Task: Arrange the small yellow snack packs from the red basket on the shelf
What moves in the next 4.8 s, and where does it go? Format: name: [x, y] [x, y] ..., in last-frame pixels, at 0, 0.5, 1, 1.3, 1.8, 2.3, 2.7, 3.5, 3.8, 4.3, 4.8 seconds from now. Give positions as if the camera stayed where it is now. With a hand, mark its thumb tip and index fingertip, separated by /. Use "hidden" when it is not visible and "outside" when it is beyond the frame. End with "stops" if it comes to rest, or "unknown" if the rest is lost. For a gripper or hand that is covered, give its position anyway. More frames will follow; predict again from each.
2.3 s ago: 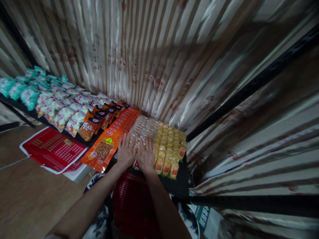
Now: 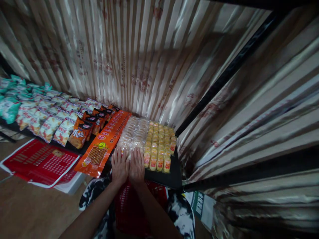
left hand: [127, 160]/[125, 150] [135, 163]/[130, 151] [134, 161]/[132, 150] [134, 160]/[132, 149] [134, 161]/[133, 151] [133, 160]/[132, 150] [133, 160]/[132, 150] [134, 161]/[131, 150] [134, 162]/[131, 151] [157, 173]/[159, 162] [162, 161]/[165, 151]
right hand: [130, 162]/[131, 151] [139, 143]/[139, 135] [136, 136]/[137, 130] [136, 136]/[137, 130] [133, 134]/[135, 128] [133, 133]/[135, 128] [130, 132]/[131, 126] [151, 133]/[151, 128] [165, 153]/[166, 145] [160, 162]/[167, 155] [167, 157]/[172, 149]

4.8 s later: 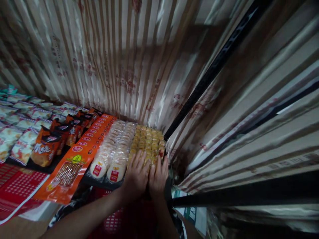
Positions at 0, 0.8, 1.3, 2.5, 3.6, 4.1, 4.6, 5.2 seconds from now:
left hand: [147, 172]/[150, 160] [144, 131]/[146, 127] [144, 133]/[146, 130] [143, 135]/[144, 131] [143, 137]/[143, 133] [143, 141]/[143, 136] [143, 143]/[144, 136] [142, 150]/[143, 143]
right hand: [153, 166]/[159, 156] [146, 130]/[147, 126] [146, 132]/[145, 129] [145, 133]/[146, 130] [145, 134]/[145, 131] [145, 138]/[146, 134] [146, 138]/[147, 133] [143, 144]/[142, 141]

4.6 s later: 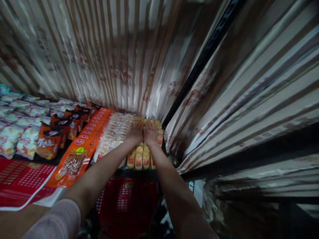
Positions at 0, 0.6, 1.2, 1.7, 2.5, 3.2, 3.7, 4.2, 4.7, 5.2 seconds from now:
small yellow snack pack: [153, 162] [153, 162] [153, 162] [153, 162] [157, 162] [163, 149] [161, 146] [160, 144] [160, 143] [159, 140]
left hand: [143, 132]/[143, 126] [141, 139]/[142, 133] [148, 152]/[147, 143] [144, 174]/[151, 164] stops
right hand: [145, 128]/[146, 123] [142, 134]/[141, 131] [157, 158]/[157, 149] [153, 166]/[158, 160] [157, 168]/[161, 162] [163, 152]/[167, 148] [159, 150]/[162, 145] [159, 147]/[161, 143] [159, 145]/[161, 141] [162, 143]/[163, 140]

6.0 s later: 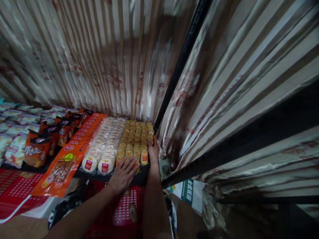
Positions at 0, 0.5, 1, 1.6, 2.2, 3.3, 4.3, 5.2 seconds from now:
right hand: [150, 141]/[154, 136] [151, 140]/[155, 136] [153, 140]/[155, 136] [151, 149]/[154, 143] [150, 147]/[154, 141] unknown

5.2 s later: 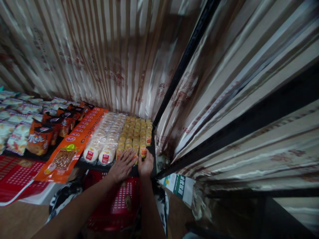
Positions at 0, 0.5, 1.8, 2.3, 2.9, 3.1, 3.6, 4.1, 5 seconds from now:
small yellow snack pack: [143, 152] [150, 146] [149, 144] stops
small yellow snack pack: hidden hidden [136, 159] [136, 159] [135, 158] [136, 158] [149, 150] [150, 147] [148, 147]
right hand: [141, 155]/[146, 149] [149, 150]/[155, 146] [148, 148]/[153, 143] [137, 160]/[139, 154] [134, 159]/[137, 153] [135, 159]/[139, 154] [148, 153]/[153, 149] [148, 149]/[152, 145] [145, 153]/[153, 147]

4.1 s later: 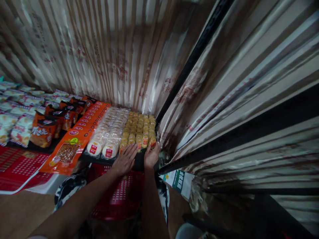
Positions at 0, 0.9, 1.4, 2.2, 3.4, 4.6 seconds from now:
small yellow snack pack: hidden hidden hidden [132, 155] [147, 146] [145, 147]
left hand: [133, 160]/[139, 149] [133, 160]/[139, 150] [132, 158]/[135, 146] [132, 157]/[132, 144] [132, 156]/[133, 144] [130, 158]/[133, 148]
right hand: [151, 145]/[155, 142] [148, 149]/[156, 143] [135, 158]/[135, 153] [133, 158]/[135, 150] [146, 150]/[151, 146] [135, 157]/[134, 153]

